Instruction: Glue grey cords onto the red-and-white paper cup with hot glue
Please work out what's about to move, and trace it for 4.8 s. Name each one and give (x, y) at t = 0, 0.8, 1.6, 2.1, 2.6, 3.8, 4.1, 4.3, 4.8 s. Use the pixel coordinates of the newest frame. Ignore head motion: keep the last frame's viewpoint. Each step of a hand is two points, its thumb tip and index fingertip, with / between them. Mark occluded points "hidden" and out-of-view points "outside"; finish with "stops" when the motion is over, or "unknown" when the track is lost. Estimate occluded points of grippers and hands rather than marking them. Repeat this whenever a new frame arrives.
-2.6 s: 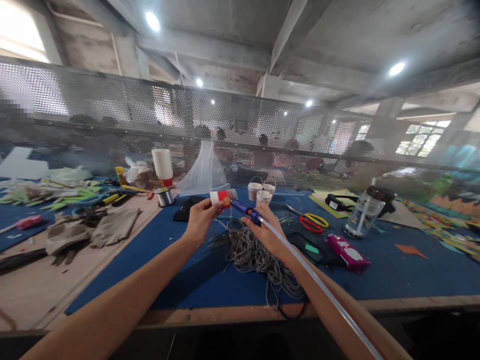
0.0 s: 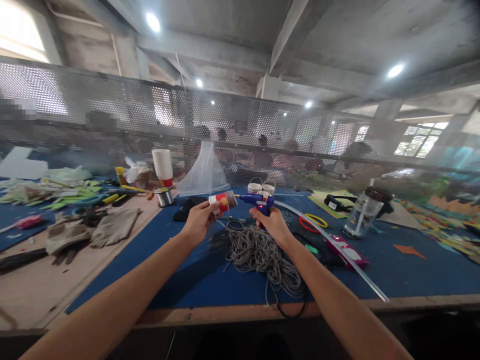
red-and-white paper cup: (222, 202) (221, 201) (223, 203) (223, 201) (228, 206) (231, 208) stops
blue hot glue gun: (258, 202) (256, 212) (249, 216) (256, 217) stops
grey cord strand: (227, 219) (227, 219) (228, 217) (229, 221) (236, 215) (240, 213) stops
left hand: (223, 202)/(222, 202) (222, 202)/(220, 200) (224, 203)/(223, 202) (224, 201)/(223, 201) (231, 205)/(231, 205) (233, 209)/(233, 210) stops
right hand: (252, 209)/(254, 215) (255, 215)/(261, 224) (256, 215)/(262, 217) (226, 217)/(229, 215) (239, 209)/(239, 210) (244, 206)/(244, 208) stops

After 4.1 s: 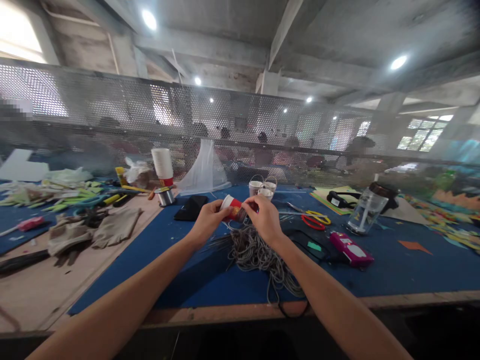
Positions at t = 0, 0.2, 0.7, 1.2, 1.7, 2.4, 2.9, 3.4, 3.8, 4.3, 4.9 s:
red-and-white paper cup: (233, 207) (233, 207) (233, 208) (233, 208) (234, 208) (234, 206) (233, 203) (232, 202) (229, 198) (228, 200) (220, 197)
grey cord strand: (242, 211) (242, 211) (243, 211) (243, 211) (245, 210) (246, 208) (244, 207) (246, 206) (233, 216) (232, 217) (232, 212)
left hand: (234, 207)/(234, 209) (234, 208)/(234, 209) (234, 209)/(235, 209) (235, 209)/(235, 210) (234, 211)/(235, 211) (234, 209)/(233, 211) (233, 207)/(233, 206) (229, 202)/(230, 204) (227, 202)/(226, 205) (225, 200)/(224, 203) (217, 195)/(216, 198)
right hand: (245, 204)/(246, 206) (245, 204)/(246, 206) (246, 205)/(246, 207) (246, 204)/(247, 207) (248, 204)/(248, 206) (253, 196)/(247, 203) (246, 202)/(245, 203) (250, 200)/(252, 193) (273, 215)/(280, 222) (262, 218)/(267, 224) (267, 209)/(267, 215)

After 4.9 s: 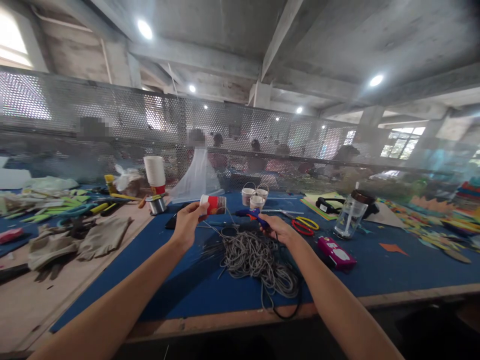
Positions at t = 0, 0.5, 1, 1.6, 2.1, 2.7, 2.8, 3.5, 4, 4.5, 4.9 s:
blue hot glue gun: (252, 215) (252, 199) (253, 201) (247, 214) (245, 217) stops
right hand: (258, 215)/(259, 221) (257, 208)/(258, 207) (251, 212)/(252, 207) (241, 221)/(245, 220) (239, 224)/(244, 221) stops

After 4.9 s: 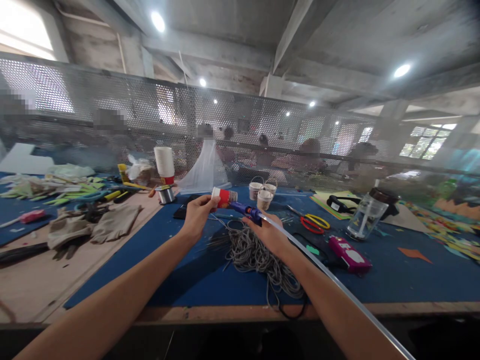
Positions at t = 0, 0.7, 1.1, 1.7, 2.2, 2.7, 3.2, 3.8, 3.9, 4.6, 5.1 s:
red-and-white paper cup: (223, 198) (223, 198) (224, 198) (224, 199) (223, 200) (222, 202) (224, 203) (229, 205) (231, 206) (234, 211) (234, 210)
blue hot glue gun: (250, 213) (249, 214) (249, 214) (249, 213) (256, 204) (267, 201) (264, 211) (259, 216) stops
grey cord strand: (227, 218) (226, 218) (227, 218) (227, 218) (226, 219) (226, 221) (228, 220) (230, 221) (231, 221) (247, 214) (244, 218)
left hand: (221, 198)/(221, 201) (220, 197)/(220, 200) (220, 197)/(220, 200) (220, 198)/(220, 201) (221, 198)/(221, 201) (219, 200)/(217, 203) (222, 201)/(220, 201) (227, 203)/(226, 205) (228, 203)/(227, 205) (232, 208)/(233, 209) (232, 207)/(232, 209)
right hand: (245, 220)/(251, 216) (244, 221)/(251, 219) (244, 222)/(251, 219) (245, 220)/(251, 218) (251, 212)/(254, 214) (265, 205)/(265, 212) (265, 212)/(271, 217) (260, 208)/(261, 208) (252, 208)/(251, 206) (251, 209)/(251, 210) (247, 216)/(248, 219)

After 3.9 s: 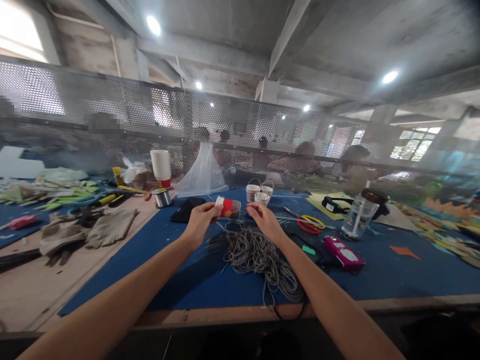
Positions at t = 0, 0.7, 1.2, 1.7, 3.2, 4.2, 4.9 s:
red-and-white paper cup: (228, 208) (232, 213) (232, 212) (233, 213) (235, 216) stops
grey cord strand: (229, 223) (244, 216) stops
left hand: (225, 206)/(225, 207) (229, 210)/(230, 212) (229, 209)/(230, 211) (230, 211)/(233, 213) (234, 216)/(234, 220) stops
right hand: (249, 210)/(248, 208) (248, 211)/(248, 212) (244, 218)/(245, 220) (245, 216)/(245, 217) stops

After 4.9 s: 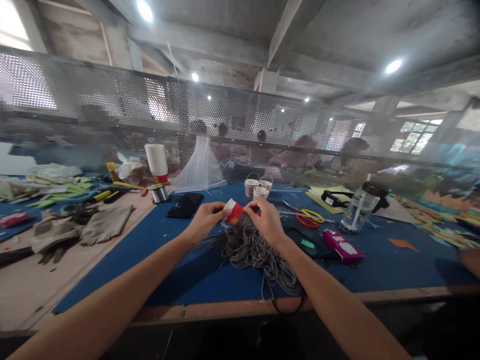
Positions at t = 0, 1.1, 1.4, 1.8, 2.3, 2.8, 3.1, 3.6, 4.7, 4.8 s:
red-and-white paper cup: (234, 211) (234, 213) (233, 208) (233, 210) (231, 207) (231, 206) (228, 202) (230, 202) (223, 196) (224, 197)
blue hot glue gun: (257, 212) (257, 212) (257, 212) (257, 212) (257, 212) (257, 212) (257, 212) (258, 213) (265, 188) (265, 188)
grey cord strand: (243, 213) (245, 213) (243, 211) (242, 214) (244, 210) (245, 211) (230, 219) (231, 218) (226, 216) (226, 216)
left hand: (232, 210)/(232, 215) (233, 212)/(233, 217) (230, 208)/(232, 210) (229, 206)/(231, 208) (228, 205)/(228, 208) (228, 206)/(228, 209) (226, 203)/(226, 206) (228, 207)/(226, 209) (222, 202)/(221, 204) (221, 201)/(221, 203)
right hand: (246, 208)/(248, 211) (249, 206)/(249, 210) (247, 207)/(246, 204) (241, 216)/(244, 204) (247, 209)/(246, 203) (250, 208)/(248, 208) (267, 202)/(265, 200) (262, 214)/(268, 221) (265, 196)/(267, 196) (264, 196)/(268, 194)

